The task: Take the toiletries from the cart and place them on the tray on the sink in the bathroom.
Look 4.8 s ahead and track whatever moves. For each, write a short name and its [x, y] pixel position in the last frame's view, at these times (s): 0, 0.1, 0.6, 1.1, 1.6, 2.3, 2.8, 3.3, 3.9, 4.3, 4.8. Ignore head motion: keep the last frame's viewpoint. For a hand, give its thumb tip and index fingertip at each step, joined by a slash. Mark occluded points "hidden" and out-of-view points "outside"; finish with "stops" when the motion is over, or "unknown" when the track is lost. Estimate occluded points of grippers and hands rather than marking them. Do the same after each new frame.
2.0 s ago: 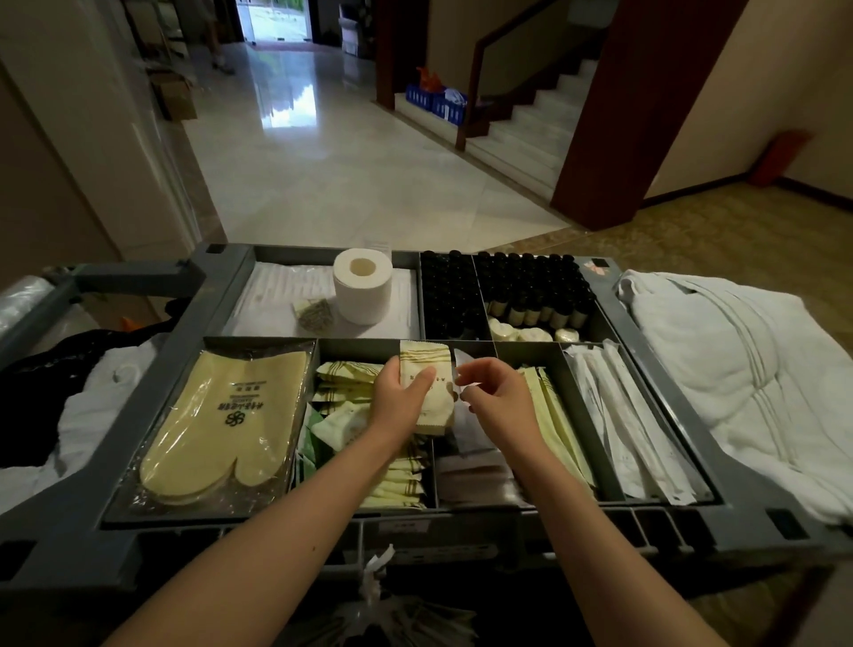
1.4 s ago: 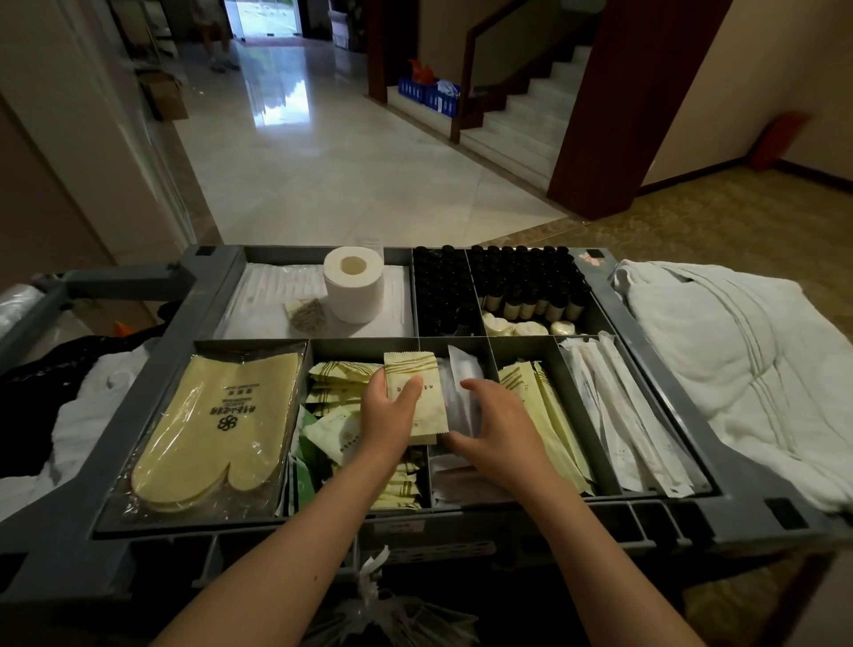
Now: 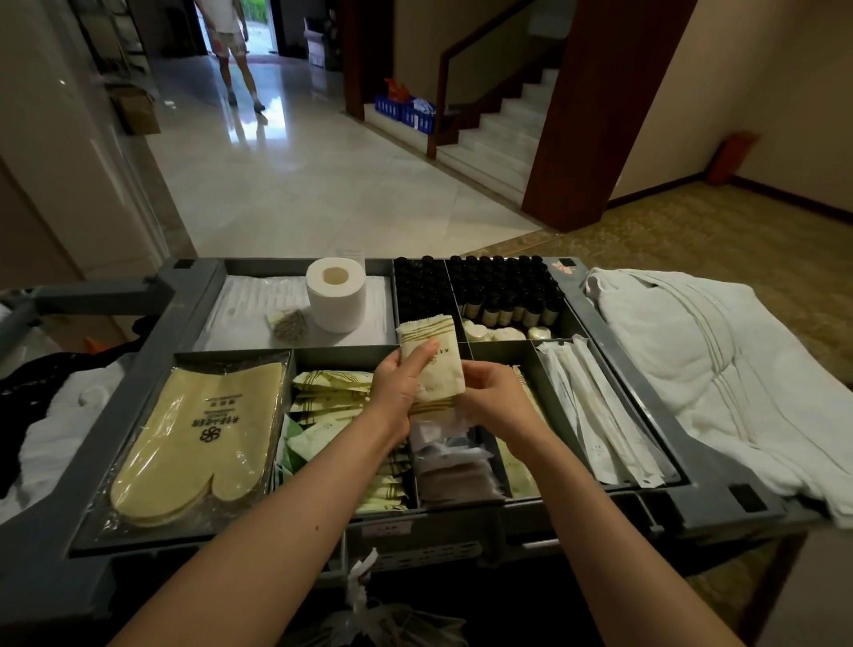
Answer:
stack of yellow striped sachets: [433, 360] [427, 368] [423, 388] [424, 387] [423, 384] [468, 360] [495, 413] outside hidden hidden hidden
long translucent razor packet: [439, 420] [429, 426] [432, 447] [422, 450] [417, 448] [476, 420] [477, 483] outside hidden hidden hidden
small translucent vanity kit packet: hidden hidden hidden [457, 478] [453, 460] [513, 360] [542, 437] outside hidden hidden hidden
left hand: [438, 343]/[436, 346] [432, 351]/[428, 353] [434, 369]/[432, 367] [435, 368]/[434, 367] [431, 365]/[429, 365] [473, 335]/[470, 337] [509, 392]/[514, 396] outside unknown
right hand: [442, 393]/[430, 371] [449, 415]/[440, 385] [462, 474]/[435, 451] [458, 457]/[439, 450] [455, 433]/[445, 437] [519, 371]/[507, 372] [528, 446]/[535, 423] outside unknown

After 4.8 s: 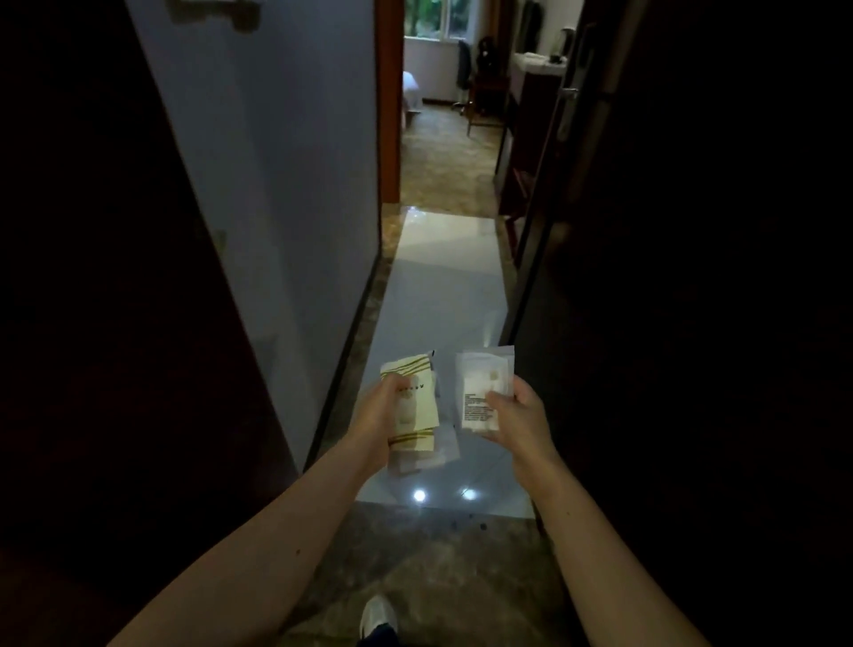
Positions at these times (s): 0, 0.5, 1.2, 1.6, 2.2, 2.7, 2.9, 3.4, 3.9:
stack of yellow striped sachets: [413, 402] [438, 277] [451, 178] [442, 153] [432, 128] [440, 106] [439, 103] [422, 83] [386, 80]
long translucent razor packet: [433, 454] [443, 314] [471, 208] [456, 180] [438, 143] [447, 118] [446, 114] [429, 94] [395, 89]
small translucent vanity kit packet: [485, 388] [479, 249] [468, 183] [457, 160] [450, 122] [451, 106] [449, 102] [428, 84] [390, 79]
left hand: [410, 386]/[421, 387] [434, 271]/[441, 270] [458, 171]/[463, 179] [448, 147]/[451, 153] [427, 121]/[432, 124] [436, 99]/[440, 101] [435, 96]/[437, 99] [416, 80]/[422, 84] [381, 78]/[382, 80]
right hand: [487, 395]/[486, 375] [481, 247]/[478, 240] [475, 173]/[466, 172] [454, 148]/[457, 145] [451, 116]/[450, 112] [450, 98]/[445, 98] [440, 94]/[442, 102] [429, 78]/[423, 78] [388, 75]/[388, 78]

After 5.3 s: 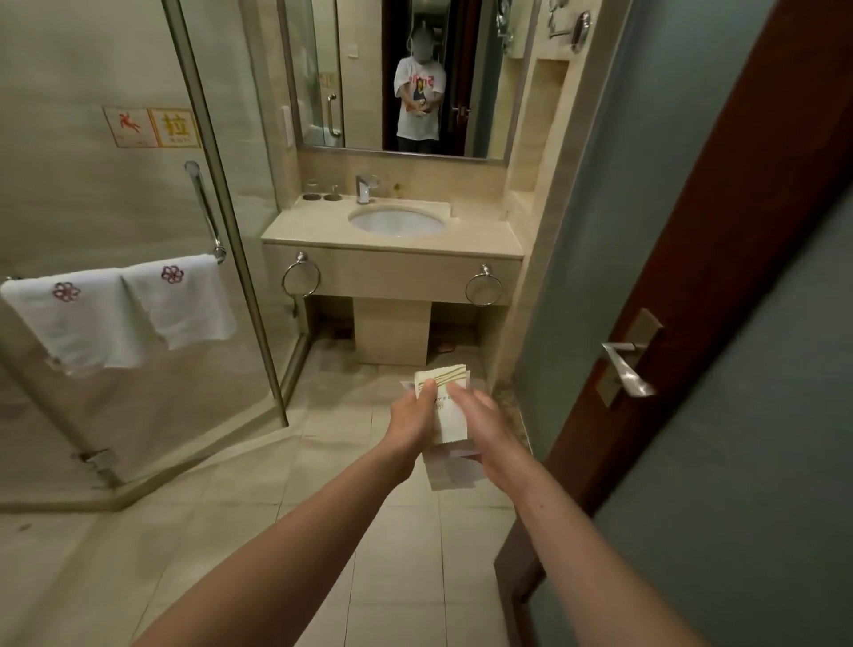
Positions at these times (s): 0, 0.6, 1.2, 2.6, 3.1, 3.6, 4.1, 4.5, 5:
stack of yellow striped sachets: [445, 403] [428, 252] [440, 197] [459, 191] [458, 189] [461, 191] [461, 196] [463, 201] [464, 209]
long translucent razor packet: [453, 467] [438, 286] [443, 218] [471, 195] [471, 194] [463, 198] [464, 202] [467, 208] [467, 216]
left hand: [429, 380]/[443, 388] [427, 244]/[433, 247] [438, 192]/[447, 194] [458, 189]/[462, 191] [457, 187]/[461, 188] [459, 188]/[462, 190] [459, 193]/[462, 194] [462, 198]/[462, 199] [462, 205]/[464, 208]
right hand: [451, 387]/[436, 394] [426, 247]/[420, 244] [443, 193]/[443, 192] [469, 192]/[470, 192] [470, 194]/[473, 192] [475, 198]/[475, 198] [476, 205]/[474, 209] [475, 214]/[474, 213] [476, 221]/[476, 222]

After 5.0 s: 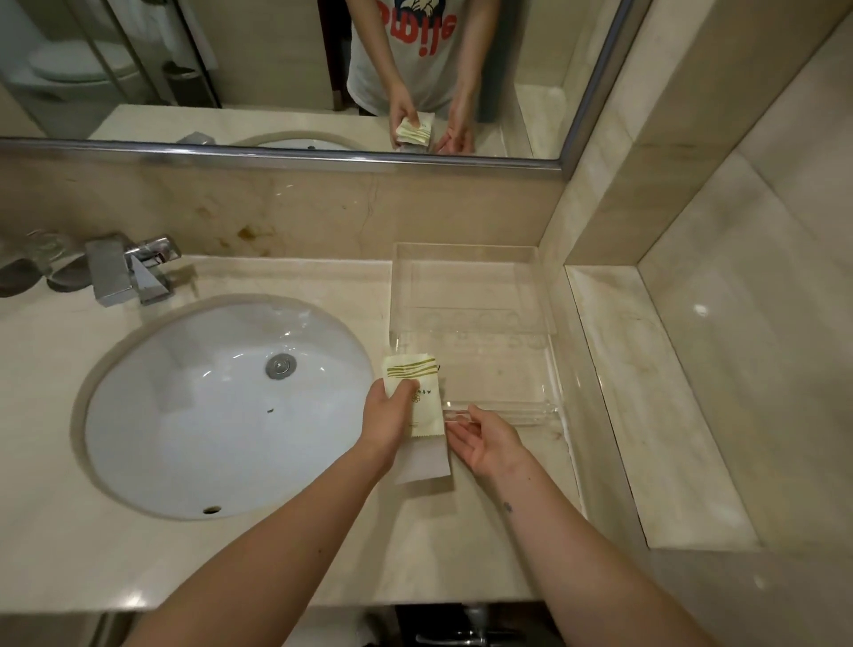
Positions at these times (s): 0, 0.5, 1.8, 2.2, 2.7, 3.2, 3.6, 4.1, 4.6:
stack of yellow striped sachets: [417, 394] [417, 420] [441, 376] [442, 376] [446, 388] [437, 378] stops
long translucent razor packet: [422, 456] [421, 488] [485, 358] [486, 350] [485, 370] [486, 366] [511, 366] [511, 366] [483, 366]
clear acrylic drawer tray: [475, 372] [476, 395] stops
left hand: [411, 385]/[418, 382] [410, 415]/[422, 410] [438, 367]/[436, 368] [442, 368]/[436, 367] [441, 377]/[435, 373] [431, 374]/[423, 351] [428, 365]/[425, 353] [425, 374]/[420, 333] [424, 413]/[442, 385]
right hand: [459, 411]/[457, 415] [470, 439]/[460, 456] [500, 366]/[500, 362] [516, 366]/[505, 350] [515, 381]/[502, 362] [501, 386]/[492, 379] [436, 419]/[443, 358] [453, 405]/[445, 351] [498, 375]/[484, 362]

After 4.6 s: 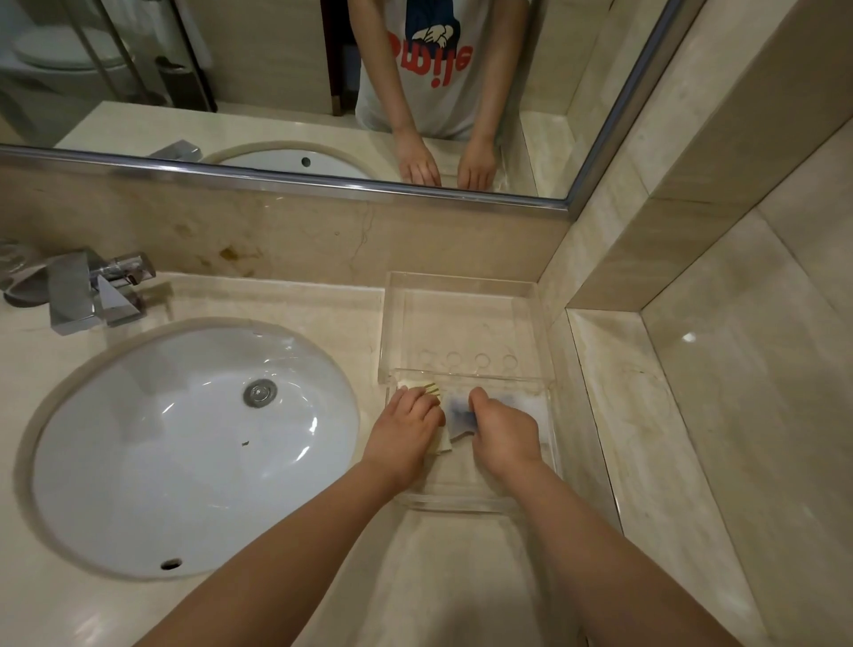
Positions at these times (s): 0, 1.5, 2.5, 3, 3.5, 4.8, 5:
stack of yellow striped sachets: [425, 416] [405, 409] hidden hidden hidden hidden hidden
left hand: [411, 461]/[431, 430] [428, 458]/[440, 435] unknown
right hand: [492, 423]/[478, 408] [468, 475]/[484, 450] unknown

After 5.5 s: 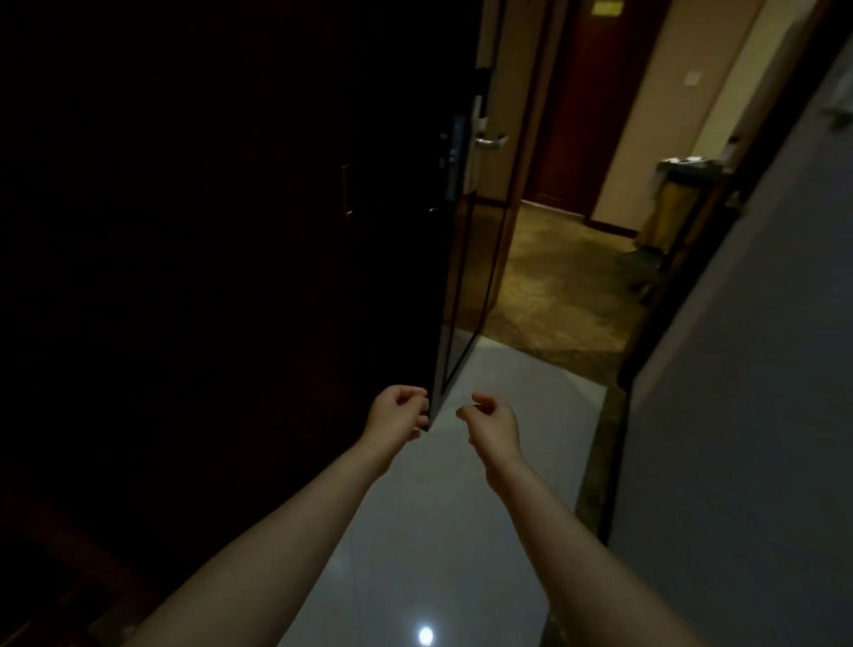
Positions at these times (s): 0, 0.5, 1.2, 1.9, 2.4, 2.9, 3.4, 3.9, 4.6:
left hand: [420, 398]/[427, 393] [531, 281]/[537, 281] [597, 214]/[598, 217] [625, 179]/[626, 182] [643, 164]/[645, 164] [676, 156]/[678, 156] [728, 162]/[731, 162] [779, 164]/[782, 164] [835, 177]/[839, 175]
right hand: [462, 407]/[469, 396] [555, 294]/[565, 290] [612, 225]/[619, 226] [637, 185]/[642, 187] [652, 168]/[659, 169] [686, 160]/[694, 162] [737, 166]/[744, 167] [784, 170]/[793, 170] [839, 183]/[847, 179]

